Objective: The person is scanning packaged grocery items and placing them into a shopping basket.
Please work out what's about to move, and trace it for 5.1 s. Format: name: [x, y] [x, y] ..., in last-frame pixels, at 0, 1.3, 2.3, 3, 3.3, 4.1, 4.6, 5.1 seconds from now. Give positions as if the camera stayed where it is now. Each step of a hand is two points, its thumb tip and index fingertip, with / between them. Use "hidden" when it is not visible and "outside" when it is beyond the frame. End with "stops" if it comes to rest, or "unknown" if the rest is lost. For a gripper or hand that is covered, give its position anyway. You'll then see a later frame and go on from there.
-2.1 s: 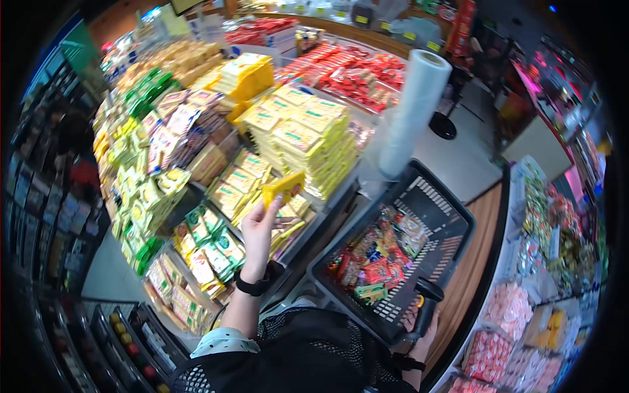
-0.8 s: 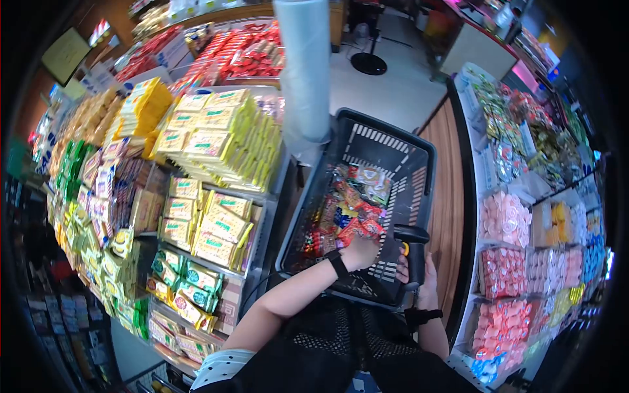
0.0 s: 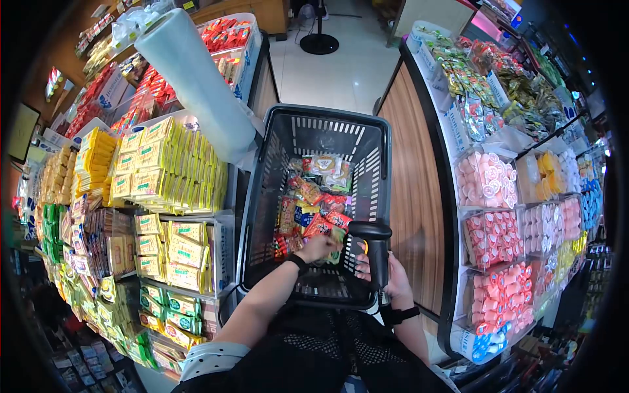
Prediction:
green snack packet: [335, 243] [321, 228] [164, 296] [181, 305] stops
light green snack packet: [333, 257] [333, 257] [333, 257] hidden hidden [328, 260] [312, 219] [316, 221]
black handheld barcode scanner: [374, 247] [366, 251] [376, 240] [373, 245] [368, 257] [370, 255] [368, 253] [355, 255]
left hand: [338, 249]/[337, 250] [319, 214]/[335, 224] [172, 297]/[154, 304] [329, 247]/[322, 231] [325, 261]/[331, 255] [321, 271]/[323, 263] [298, 217]/[307, 214] [308, 209]/[323, 224]
right hand: [391, 252]/[365, 248] [379, 260]/[358, 256] [397, 246]/[369, 246] [389, 255]/[365, 251] [369, 270]/[358, 262] [369, 269]/[356, 264] [372, 267]/[358, 256] [358, 274]/[350, 261]

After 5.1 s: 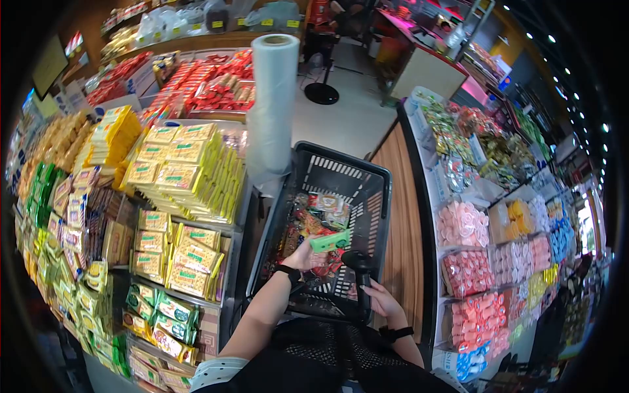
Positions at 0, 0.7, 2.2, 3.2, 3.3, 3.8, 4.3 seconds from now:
light green snack packet: [330, 242] [218, 249] hidden hidden hidden hidden hidden
black handheld barcode scanner: [361, 272] [359, 269] [366, 269] [368, 264] [367, 264] [366, 263] [397, 259]
left hand: [320, 233]/[333, 247] [225, 258]/[223, 260] [301, 253]/[296, 243] [282, 234]/[274, 233] [273, 246]/[269, 244] [269, 269]/[264, 263] [264, 256]/[255, 250]
right hand: [364, 288]/[355, 278] [368, 281]/[357, 272] [374, 285]/[362, 275] [378, 280]/[361, 272] [378, 280]/[359, 273] [380, 275]/[359, 272] [387, 269]/[411, 255]

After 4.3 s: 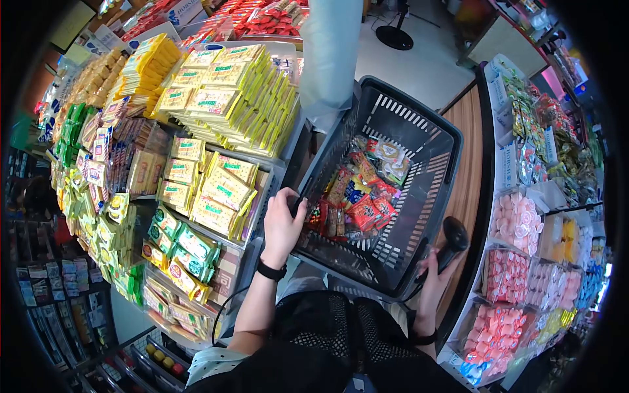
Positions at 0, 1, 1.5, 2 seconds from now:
black plastic shopping basket: [374, 189] [381, 184] [387, 168] [396, 154]
black handheld barcode scanner: [451, 244] [436, 247] [440, 232] [452, 209]
left hand: [302, 202]/[292, 194] [304, 197]/[296, 196] [312, 176]/[305, 175] [327, 157]/[321, 157]
right hand: [436, 253]/[466, 244] [411, 248]/[445, 239] [417, 231]/[446, 221] [429, 210]/[457, 201]

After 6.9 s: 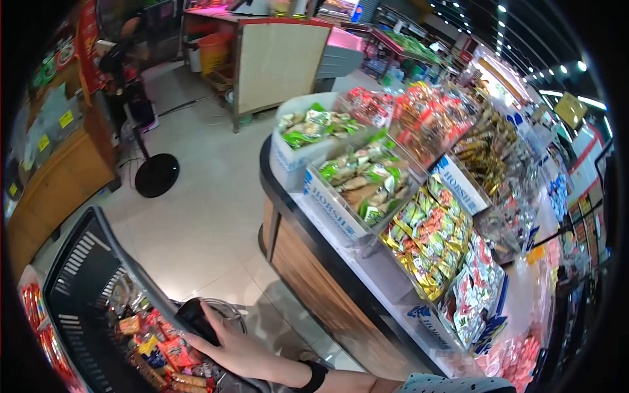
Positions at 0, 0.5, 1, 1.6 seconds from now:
black plastic shopping basket: hidden hidden [145, 344] [114, 355]

